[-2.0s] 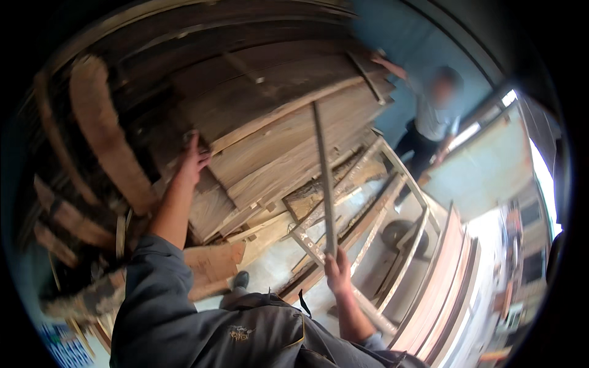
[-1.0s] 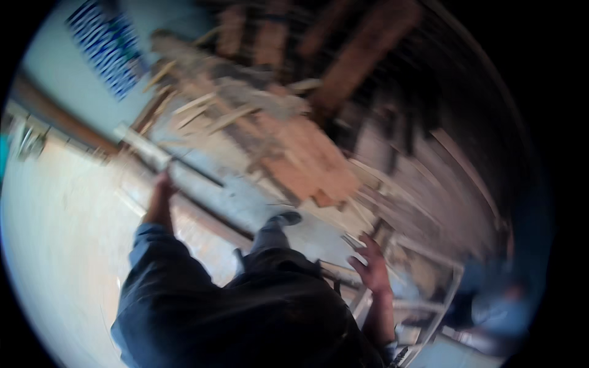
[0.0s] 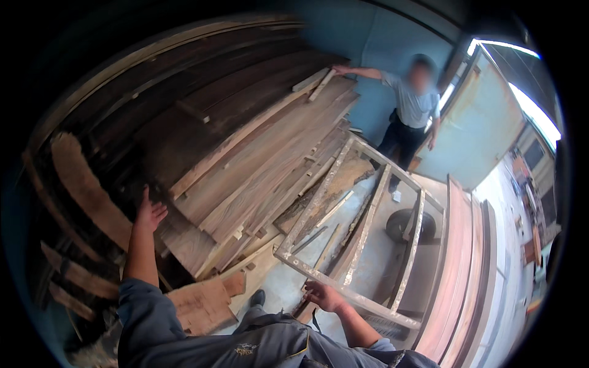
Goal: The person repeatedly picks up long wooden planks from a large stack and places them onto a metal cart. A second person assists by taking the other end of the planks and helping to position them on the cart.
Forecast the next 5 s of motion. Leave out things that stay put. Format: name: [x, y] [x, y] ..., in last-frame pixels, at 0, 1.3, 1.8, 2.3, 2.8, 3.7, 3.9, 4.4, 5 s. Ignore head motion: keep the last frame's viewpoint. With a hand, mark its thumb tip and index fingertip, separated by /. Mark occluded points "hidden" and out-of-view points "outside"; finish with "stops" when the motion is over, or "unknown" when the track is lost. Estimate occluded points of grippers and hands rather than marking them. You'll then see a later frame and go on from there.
dark weathered wooden plank: [235, 115] [235, 115] [235, 115] [235, 115] [239, 107] [308, 168] [342, 213] [370, 248] [366, 248]
left hand: [145, 187]/[153, 199] [154, 167]/[163, 174] [152, 169]/[161, 176] [154, 166]/[166, 174] [151, 166]/[165, 175] [220, 265]/[236, 266] [275, 319]/[292, 317] [306, 349]/[314, 358] [314, 327]/[308, 330]
right hand: [306, 297]/[308, 285] [314, 318]/[321, 311] [314, 322]/[322, 316] [314, 317]/[322, 311] [308, 316]/[313, 309] [301, 303]/[296, 290] [316, 324]/[311, 322] [344, 353]/[343, 351] [346, 347]/[336, 344]

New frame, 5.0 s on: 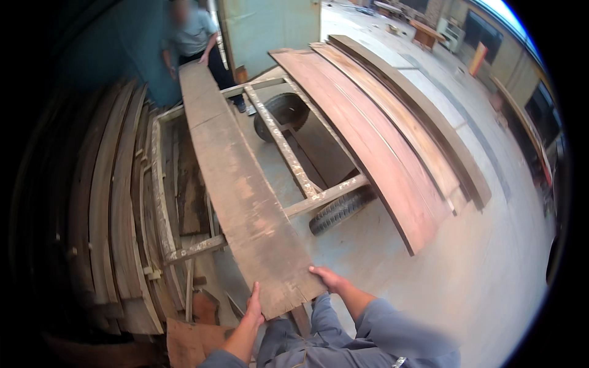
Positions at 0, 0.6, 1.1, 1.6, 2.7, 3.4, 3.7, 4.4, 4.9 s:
dark weathered wooden plank: [232, 179] [247, 182] [349, 173] [392, 160] [414, 134] [417, 129] [422, 129] [366, 80] [366, 80]
left hand: [256, 283]/[266, 286] [267, 285]/[278, 288] [382, 265]/[375, 277] [420, 251]/[400, 251] [446, 194]/[436, 193] [445, 189]/[437, 189] [452, 195]/[439, 190] outside outside
right hand: [310, 268]/[304, 271] [312, 290]/[304, 291] [414, 261]/[403, 263] [462, 241]/[452, 246] [467, 207]/[455, 213] [480, 228]/[475, 229] [468, 233]/[464, 235] [409, 239]/[403, 235] [323, 233]/[318, 230]

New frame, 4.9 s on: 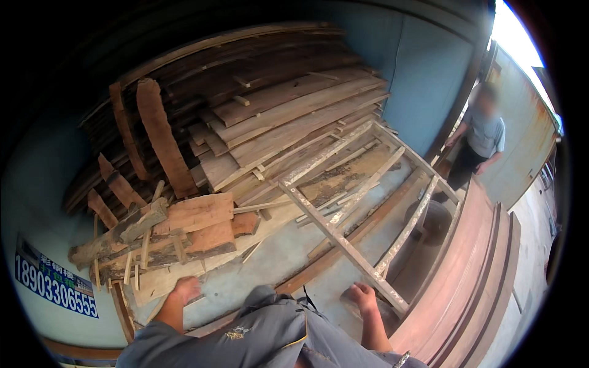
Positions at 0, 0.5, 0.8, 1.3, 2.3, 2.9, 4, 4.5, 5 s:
short wooden spacer stick: [241, 81] [241, 81] [241, 81] [239, 85] [128, 231] hidden hidden hidden hidden
reddish-brown wooden plank: [285, 71] [285, 71] [285, 71] [285, 71] [285, 71] [258, 78] [303, 91] [335, 112] [337, 116]
left hand: [196, 278]/[197, 279] [214, 158]/[214, 161] [241, 102]/[241, 108] [240, 89]/[244, 90] [149, 241]/[142, 245] [197, 103]/[193, 111] [231, 127]/[236, 139] [282, 179]/[301, 200] [279, 158]/[291, 175]
right hand: [353, 287]/[353, 284] [366, 273]/[366, 273] [369, 266]/[369, 267] [348, 245]/[355, 248] [325, 200]/[326, 197] [302, 167]/[305, 163] [280, 146]/[284, 159] [320, 165]/[321, 181] [316, 175]/[317, 192]

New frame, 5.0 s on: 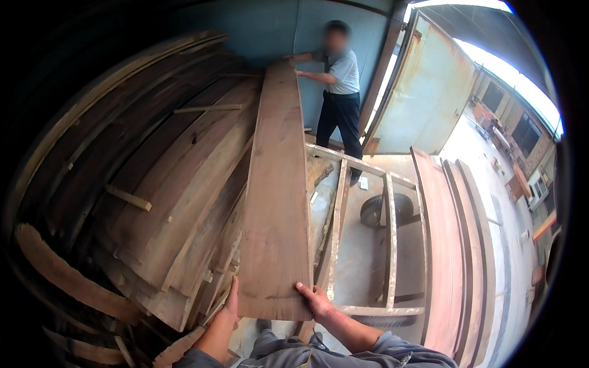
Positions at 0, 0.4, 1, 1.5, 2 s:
reddish-brown wooden plank: [278, 179] [295, 207] [381, 276] [388, 288] [386, 289]
left hand: [234, 277]/[255, 281] [243, 303]/[257, 305] [345, 355]/[345, 356] [357, 364]/[349, 367] [355, 362]/[347, 364]
right hand: [299, 285]/[301, 290] [310, 314]/[306, 315] [387, 365]/[375, 361] outside outside

